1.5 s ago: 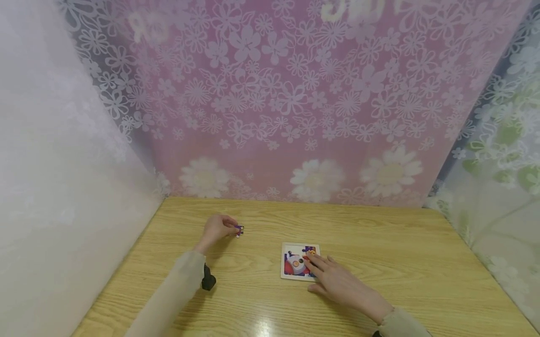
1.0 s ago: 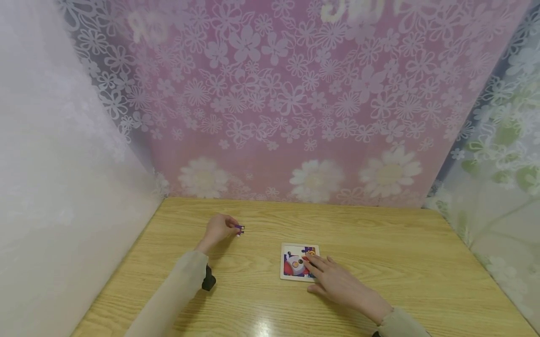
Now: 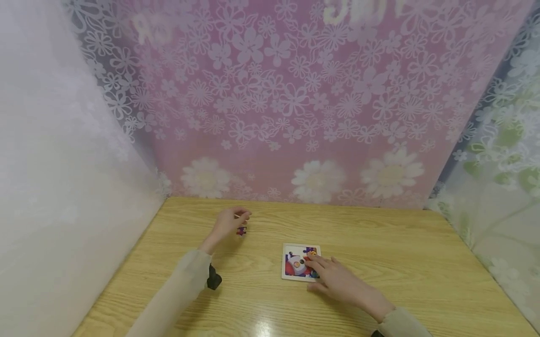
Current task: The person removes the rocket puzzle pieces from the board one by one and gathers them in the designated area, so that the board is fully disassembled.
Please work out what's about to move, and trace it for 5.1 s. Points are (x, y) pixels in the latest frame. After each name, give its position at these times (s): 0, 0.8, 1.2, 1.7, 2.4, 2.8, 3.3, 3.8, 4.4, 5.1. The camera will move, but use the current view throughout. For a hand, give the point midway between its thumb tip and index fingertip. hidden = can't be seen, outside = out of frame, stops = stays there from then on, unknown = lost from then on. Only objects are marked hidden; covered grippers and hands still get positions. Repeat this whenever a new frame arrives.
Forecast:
purple and orange puzzle piece: (310, 251) (310, 251) (310, 251) (310, 251) (310, 251) (310, 251) (310, 251) (312, 251) (312, 251) (305, 240)
left hand: (257, 214) (290, 222) (301, 232) (308, 241) (312, 243) (313, 242) (314, 245) (314, 247) (314, 248) (308, 236)
right hand: (311, 272) (313, 272) (321, 272) stops

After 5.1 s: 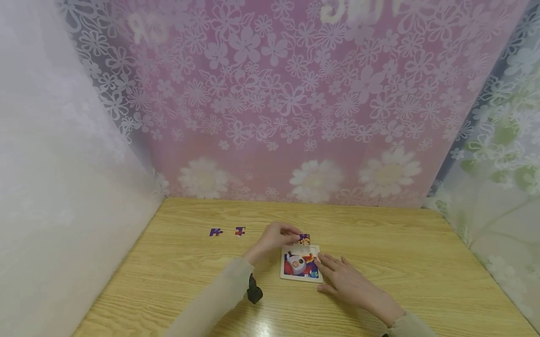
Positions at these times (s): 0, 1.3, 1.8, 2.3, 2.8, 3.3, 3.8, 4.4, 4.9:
purple and orange puzzle piece: (304, 240) (262, 222) (260, 227) stops
left hand: (306, 236) (265, 219) (263, 223) (266, 228) (267, 230) (267, 230) (269, 223) (284, 232) (294, 240)

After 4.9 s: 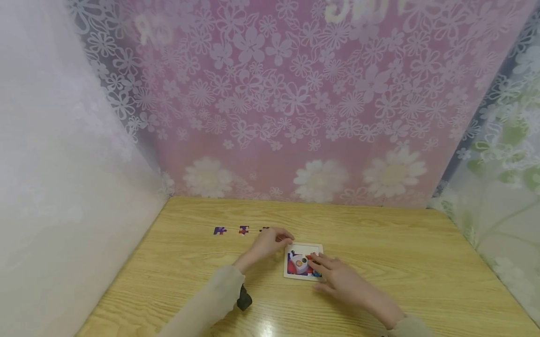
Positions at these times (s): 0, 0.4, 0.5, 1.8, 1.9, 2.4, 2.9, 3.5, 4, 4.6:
left hand: (298, 239) (300, 243) (300, 244) (301, 245) (301, 245) (301, 245) (301, 247) (300, 250) (298, 251) (296, 247)
right hand: (315, 272) (306, 278) stops

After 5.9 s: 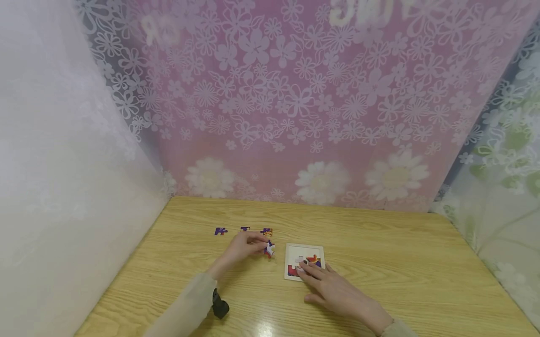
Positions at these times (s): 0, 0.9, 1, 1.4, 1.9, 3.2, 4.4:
white, purple and red puzzle piece: (269, 249) (235, 246) (229, 246) (217, 248) stops
left hand: (273, 243) (239, 239) (234, 239) (222, 241) (221, 240) (221, 235) (267, 229)

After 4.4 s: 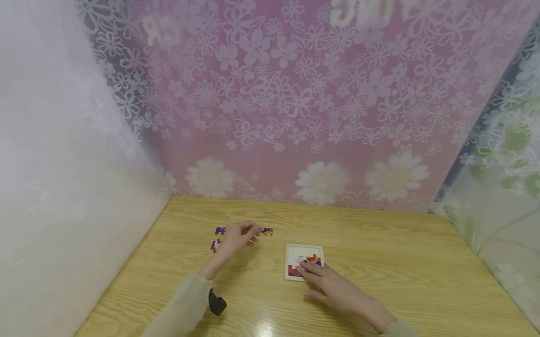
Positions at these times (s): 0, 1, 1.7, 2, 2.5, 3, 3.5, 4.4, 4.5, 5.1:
left hand: (267, 228) (294, 235) (305, 245) (308, 248) (311, 250) (312, 250) (311, 250) (310, 256) stops
right hand: (307, 281) (317, 278) stops

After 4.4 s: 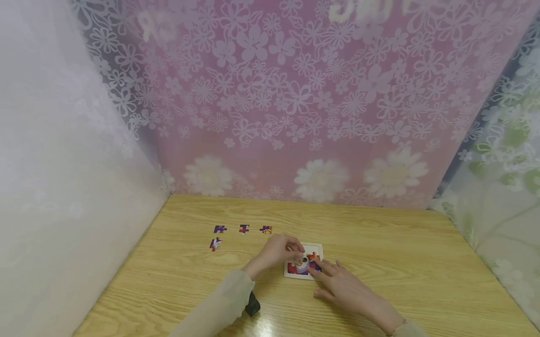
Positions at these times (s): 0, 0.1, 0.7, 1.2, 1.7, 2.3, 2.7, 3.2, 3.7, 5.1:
white puzzle piece with rocket window: (304, 258) (303, 258) (303, 259) (304, 257) (302, 252) (291, 245) (276, 242) (251, 240) (240, 246) (243, 245)
left hand: (309, 254) (308, 253) (307, 253) (307, 252) (305, 247) (292, 239) (278, 237) (254, 234) (244, 238) (246, 237)

